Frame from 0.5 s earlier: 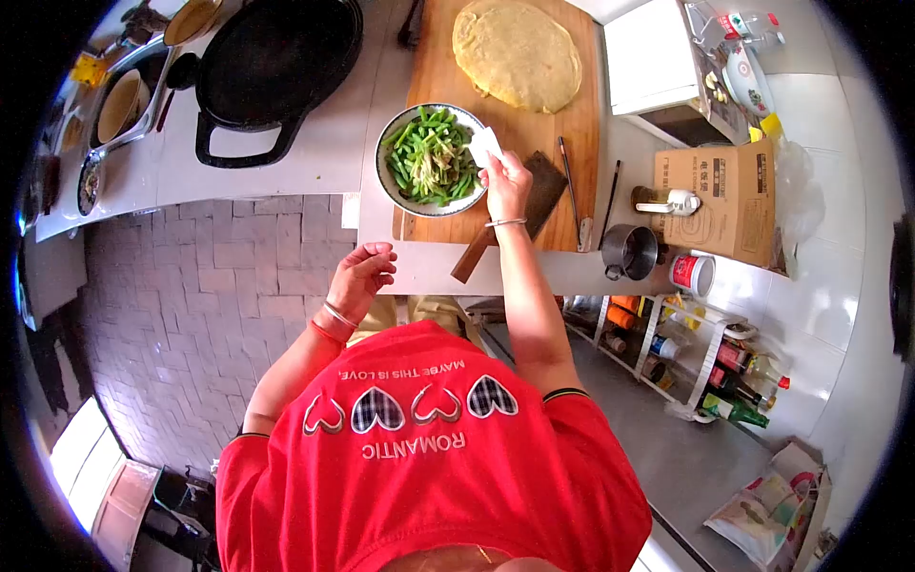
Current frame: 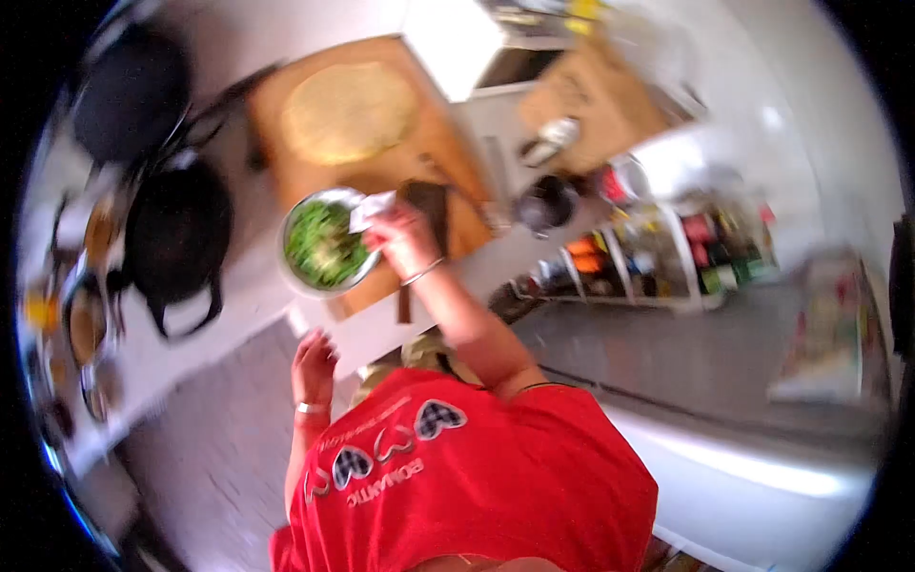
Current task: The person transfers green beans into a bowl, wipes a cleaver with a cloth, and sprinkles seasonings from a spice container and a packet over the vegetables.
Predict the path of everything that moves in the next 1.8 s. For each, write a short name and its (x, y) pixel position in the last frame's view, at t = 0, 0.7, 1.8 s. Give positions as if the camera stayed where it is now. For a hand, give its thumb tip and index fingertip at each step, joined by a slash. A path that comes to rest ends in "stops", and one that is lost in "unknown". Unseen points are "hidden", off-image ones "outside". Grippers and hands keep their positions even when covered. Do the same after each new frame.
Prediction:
small white seasoning packet: (372, 210) (706, 271) hidden
left hand: (318, 341)/(318, 332) (386, 274)/(390, 265) (342, 302)/(348, 299)
right hand: (371, 221)/(370, 215) (706, 277)/(700, 281) (697, 247)/(701, 244)

